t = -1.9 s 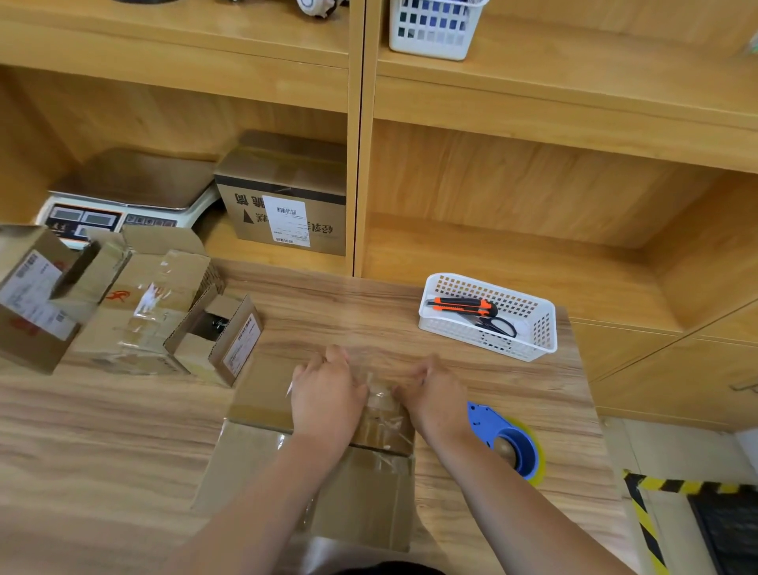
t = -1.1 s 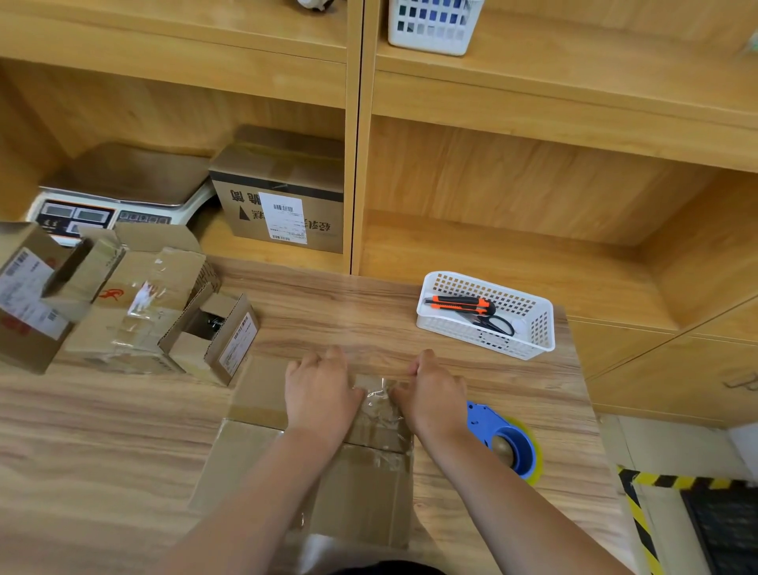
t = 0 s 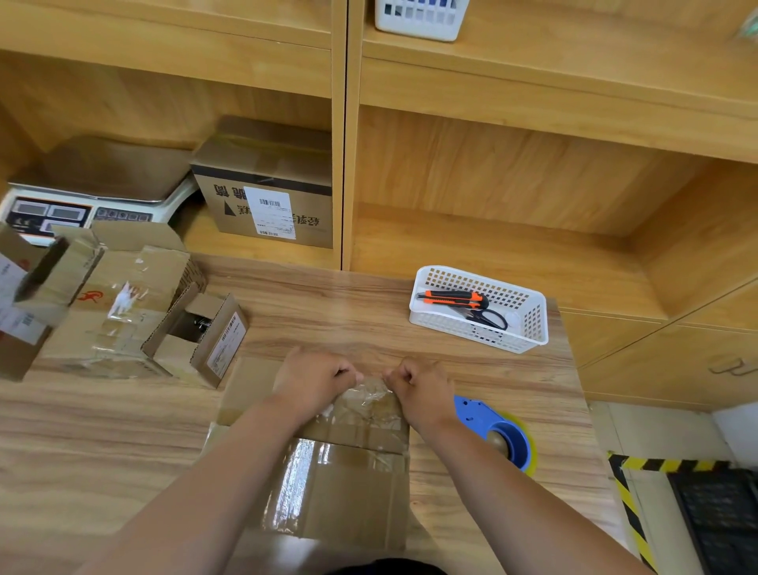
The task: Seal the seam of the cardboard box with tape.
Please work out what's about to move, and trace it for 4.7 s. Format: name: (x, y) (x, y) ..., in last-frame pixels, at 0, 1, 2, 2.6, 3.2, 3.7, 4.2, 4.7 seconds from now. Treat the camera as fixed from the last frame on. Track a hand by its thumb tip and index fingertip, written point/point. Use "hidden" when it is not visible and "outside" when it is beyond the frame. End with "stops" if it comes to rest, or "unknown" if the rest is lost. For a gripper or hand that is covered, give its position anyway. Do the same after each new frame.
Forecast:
left hand: (362, 368)/(356, 379) (345, 452)/(334, 356) (299, 444)/(321, 420) (309, 432)/(329, 411) (341, 424)/(337, 415) (266, 420)/(217, 389) (237, 414)/(221, 406) (219, 417)/(217, 409)
right hand: (384, 368)/(401, 388) (364, 462)/(384, 369) (398, 437)/(391, 417) (388, 407)/(376, 405) (390, 424)/(376, 417) (351, 480)/(351, 400) (380, 451)/(388, 377) (429, 473)/(437, 400)

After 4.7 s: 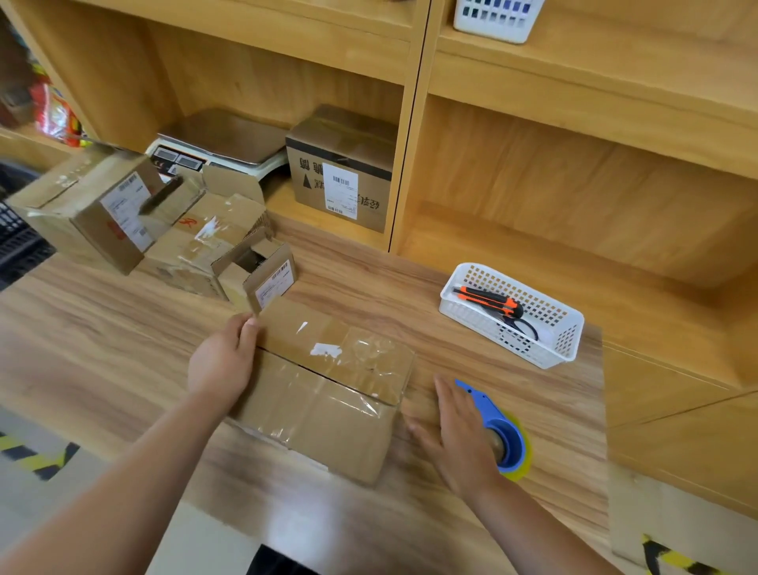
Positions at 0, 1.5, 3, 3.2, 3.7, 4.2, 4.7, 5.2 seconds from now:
brown cardboard box with shipping label: (326, 385) (324, 386) (297, 384) (297, 384) (297, 384) (297, 384) (297, 384) (305, 390)
blue tape dispenser with tape roll: (497, 433) (417, 363) (363, 366) (353, 368) (341, 366) (337, 367) (337, 368) (343, 370)
left hand: (250, 317)/(251, 316) (233, 336)/(248, 311) (206, 309)/(201, 313) (202, 315)/(196, 317) (207, 319)/(202, 327) (231, 346)/(233, 355) (233, 348)/(238, 337) (311, 314)/(300, 325)
right hand: (408, 420)/(437, 368) (440, 321)/(417, 318) (341, 332)/(346, 349) (335, 332)/(345, 354) (318, 329)/(337, 353) (315, 328)/(333, 352) (317, 330)/(339, 354) (318, 333)/(343, 352)

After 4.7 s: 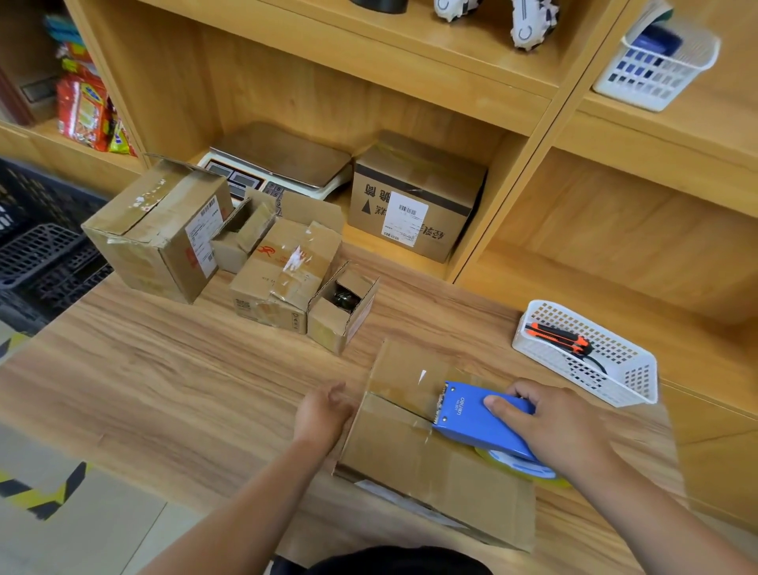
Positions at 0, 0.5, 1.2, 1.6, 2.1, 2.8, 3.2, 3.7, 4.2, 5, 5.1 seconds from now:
brown cardboard box with shipping label: (438, 441) (447, 447) (444, 473) (452, 471) (453, 467) (457, 456) (456, 460) (424, 451) (389, 431) (423, 422) (410, 417)
blue tape dispenser with tape roll: (490, 427) (504, 430) (523, 451) (651, 468) (641, 466) (589, 474) (590, 482) (563, 468) (528, 428) (484, 379) (468, 373)
left hand: (347, 395)/(343, 381) (437, 363)/(418, 373) (445, 391)/(432, 399) (452, 423)/(430, 407) (454, 416)/(433, 406) (509, 492)/(524, 435) (512, 503)/(517, 446) (361, 400)/(330, 365) (308, 379)/(317, 388) (418, 434)/(421, 289) (404, 430)/(406, 288)
right hand: (488, 393)/(509, 418) (490, 396)/(514, 416) (514, 435)/(530, 438) (633, 459)/(645, 456) (623, 456)/(634, 453) (579, 462)/(595, 467) (581, 464)/(590, 471) (554, 453)/(563, 463) (523, 408)/(528, 416) (478, 416)/(488, 347) (466, 420)/(467, 335)

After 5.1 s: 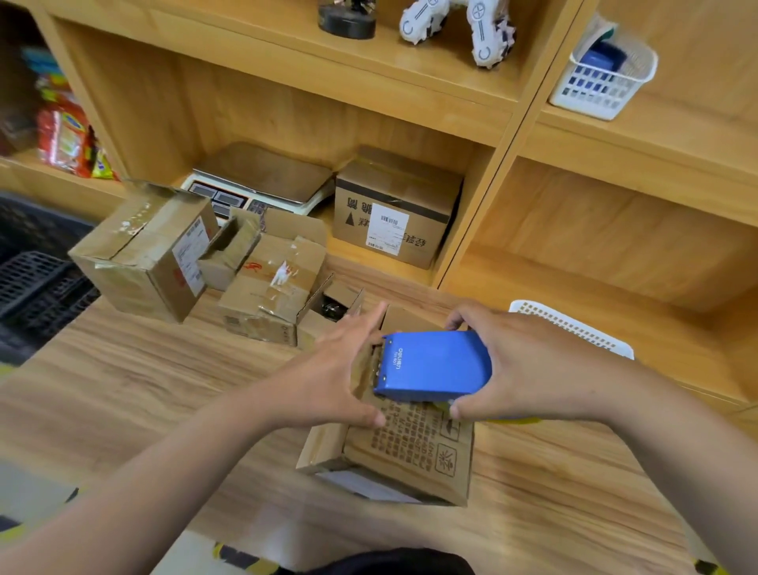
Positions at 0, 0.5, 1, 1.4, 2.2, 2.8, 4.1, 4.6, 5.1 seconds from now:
brown cardboard box with shipping label: (393, 415) (374, 410) (394, 408) (398, 408) (314, 398) (408, 467) (421, 458) (421, 459) (383, 444)
blue tape dispenser with tape roll: (444, 370) (422, 364) (553, 397) (590, 410) (409, 385) (397, 423) (608, 474) (574, 477) (540, 459)
left hand: (390, 428)/(386, 295) (340, 410)/(350, 311) (355, 412)/(370, 320) (359, 411)/(371, 321) (238, 384)/(264, 328) (338, 437)/(346, 364) (352, 477)/(372, 387) (353, 474)/(372, 386) (306, 462)/(325, 373)
right hand: (444, 413)/(442, 335) (430, 388)/(396, 315) (584, 437)/(520, 361) (611, 449)/(556, 380) (421, 422)/(399, 348) (399, 441)/(392, 370) (626, 517)/(586, 434) (579, 505)/(560, 440) (541, 492)/(526, 429)

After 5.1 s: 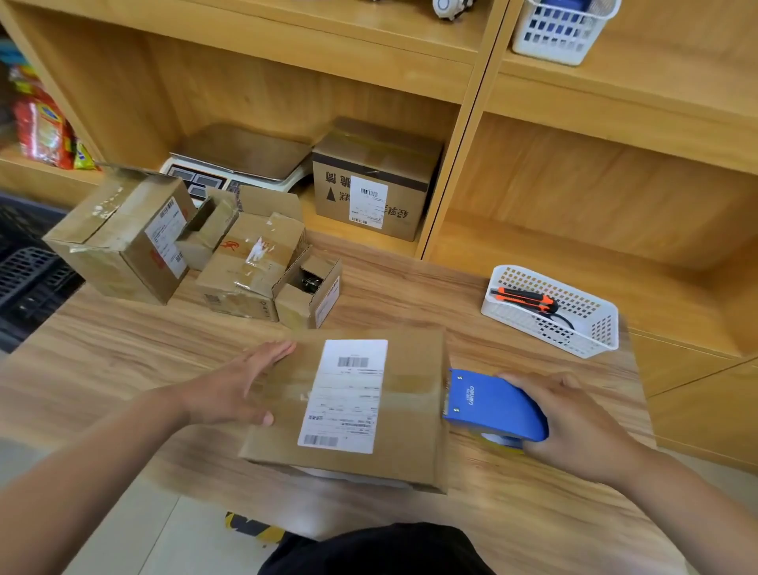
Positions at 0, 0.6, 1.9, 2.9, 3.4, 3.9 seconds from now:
brown cardboard box with shipping label: (353, 405) (400, 414) (383, 392) (391, 398) stops
blue tape dispenser with tape roll: (497, 409) (438, 370) (561, 390) (533, 425) (587, 428) (529, 422)
left hand: (276, 424)/(293, 340) (320, 418)/(313, 351) (352, 402)/(369, 304) (500, 363)/(495, 352) (494, 371)/(481, 376) (473, 383)/(469, 376)
right hand: (497, 440)/(485, 382) (433, 385)/(410, 298) (578, 437)/(529, 338) (545, 464)/(534, 385) (611, 473)/(593, 387) (551, 438)/(523, 377)

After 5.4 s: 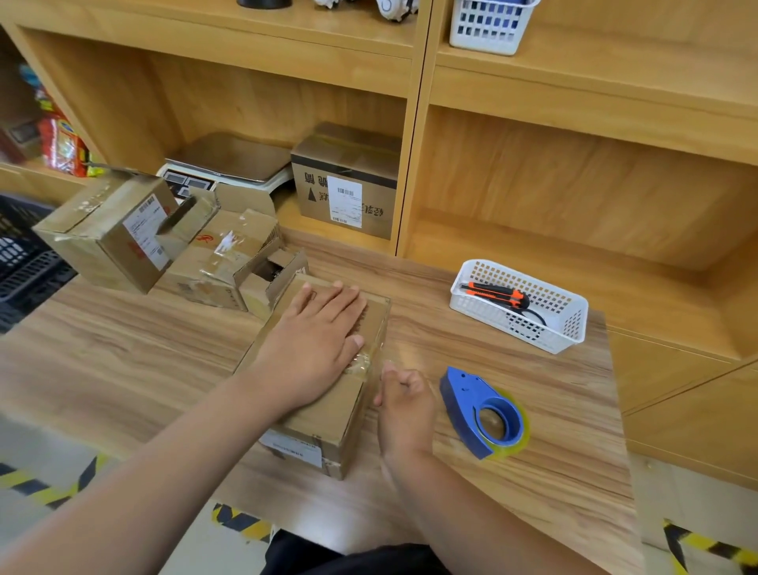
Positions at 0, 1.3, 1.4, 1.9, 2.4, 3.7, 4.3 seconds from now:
brown cardboard box with shipping label: (314, 377) (298, 358) (293, 355) (298, 352) (291, 350) (286, 349) (210, 331)
left hand: (360, 333)/(364, 288) (293, 359)/(310, 300) (290, 362)/(290, 288) (302, 372)/(273, 278) (279, 368)/(258, 278) (262, 367)/(263, 292) (203, 339)/(220, 277)
right hand: (388, 365)/(382, 385) (345, 356)/(338, 347) (335, 362)/(328, 347) (281, 378)/(311, 317) (275, 365)/(284, 343) (322, 285)/(346, 245) (221, 338)/(266, 289)

